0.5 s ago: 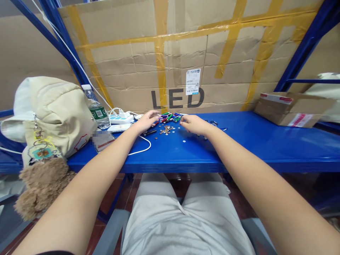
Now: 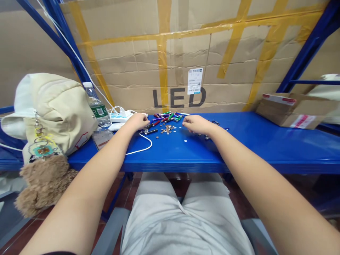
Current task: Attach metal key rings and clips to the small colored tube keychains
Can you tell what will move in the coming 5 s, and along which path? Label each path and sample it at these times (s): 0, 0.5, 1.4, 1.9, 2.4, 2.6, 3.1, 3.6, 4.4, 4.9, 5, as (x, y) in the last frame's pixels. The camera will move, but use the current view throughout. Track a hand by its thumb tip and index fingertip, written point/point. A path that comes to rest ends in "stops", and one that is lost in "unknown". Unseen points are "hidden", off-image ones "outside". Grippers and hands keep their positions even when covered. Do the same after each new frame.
black tube keychain: (152, 132) (152, 132) (161, 130) (167, 129) stops
left hand: (149, 122)/(147, 125) (159, 130)/(153, 130) (165, 131)/(163, 127) (168, 134)/(168, 131) (168, 133)/(167, 131) (168, 133)/(167, 131) (165, 131)/(167, 128) (164, 130)/(167, 127) (165, 130)/(168, 129) (163, 126)/(167, 126) (165, 126)/(168, 127)
right hand: (184, 125)/(185, 127) (183, 126)/(185, 129) (173, 133)/(173, 134) (172, 127)/(170, 126) (172, 127)/(170, 126) (172, 128)/(169, 125) (173, 129)/(169, 130) (176, 129)/(172, 131) (171, 127)/(170, 124) (178, 125)/(173, 124) (179, 126)/(174, 124)

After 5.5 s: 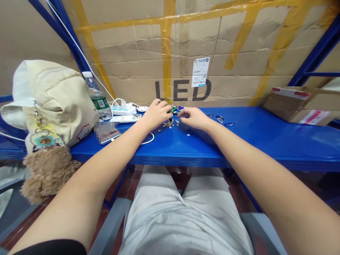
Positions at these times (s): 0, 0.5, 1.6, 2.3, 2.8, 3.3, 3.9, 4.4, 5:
left hand: (168, 115)/(171, 118) (170, 120)/(172, 120) (168, 119)/(171, 117) (167, 120)/(170, 117) (167, 120)/(170, 118) (168, 121)/(170, 120) stops
right hand: (182, 119)/(177, 118) (178, 118)/(175, 114) (179, 116)/(175, 113) (175, 126)/(175, 127) (176, 126)/(175, 125) (175, 115)/(174, 114) (180, 117)/(177, 117) (177, 123)/(178, 124) (174, 116)/(172, 113)

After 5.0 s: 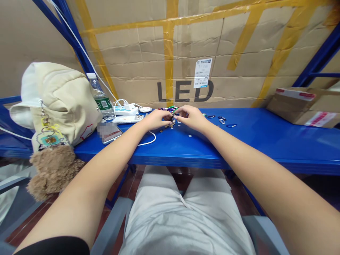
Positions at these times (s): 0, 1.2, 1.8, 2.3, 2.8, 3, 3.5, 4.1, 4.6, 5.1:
right hand: (176, 117)/(174, 114) (179, 125)/(180, 127) (180, 126)/(183, 129) (178, 127)/(182, 128) (179, 118)/(179, 119) (176, 119)/(177, 121) (182, 121)/(180, 122) (182, 123)/(181, 124) (179, 119)/(179, 119) (179, 118)/(175, 119)

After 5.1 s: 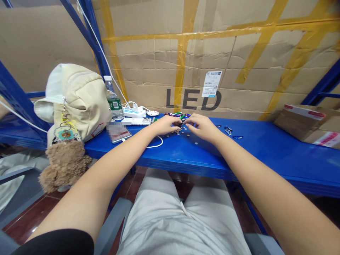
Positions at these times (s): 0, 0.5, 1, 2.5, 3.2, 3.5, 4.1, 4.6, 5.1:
right hand: (188, 125)/(183, 125) (188, 131)/(188, 132) (189, 134)/(189, 135) (185, 127)/(186, 127) (185, 129)/(184, 132) stops

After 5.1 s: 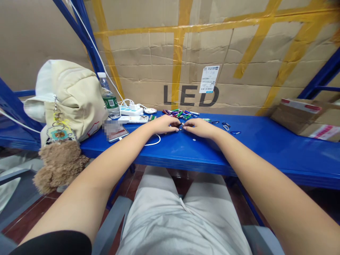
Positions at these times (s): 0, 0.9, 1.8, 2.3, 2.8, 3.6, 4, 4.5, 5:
black tube keychain: (179, 126) (177, 123) (175, 122) (176, 122) (176, 123) (182, 118) stops
metal clip with end cap: hidden hidden hidden (199, 123) (194, 116) (186, 114) (187, 116) stops
left hand: (178, 130)/(180, 128) (177, 128)/(177, 126) (177, 127)/(174, 126) (177, 128)/(174, 126) (177, 128)/(175, 126) (184, 122)/(184, 123) (182, 122)/(186, 120) (181, 120)/(185, 116) (181, 121)/(187, 117)
right hand: (184, 128)/(182, 130) (196, 115)/(194, 117) (204, 123)/(204, 123) (202, 125)/(197, 123) (196, 120)/(192, 119) (184, 113)/(185, 114) (184, 116)/(186, 119) (185, 115)/(188, 117) (186, 112)/(189, 124)

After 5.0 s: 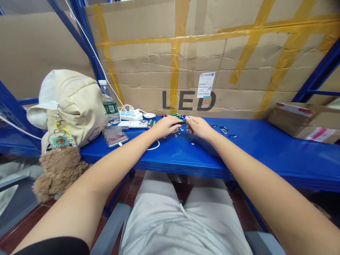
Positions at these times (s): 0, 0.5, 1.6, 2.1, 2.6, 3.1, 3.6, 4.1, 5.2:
left hand: (180, 126)/(185, 122) (180, 126)/(186, 121) (182, 126)/(186, 121) (180, 127)/(183, 125) (181, 124)/(186, 119) (180, 128)/(184, 124) (180, 126)/(185, 122) (177, 129)/(181, 126) (176, 122)/(178, 122)
right hand: (185, 117)/(188, 128) (186, 116)/(192, 131) (186, 115)/(190, 128) (186, 122)/(186, 125) (186, 113)/(190, 125) (185, 122)/(185, 127) (186, 119)/(188, 127) (187, 127)/(187, 129) unknown

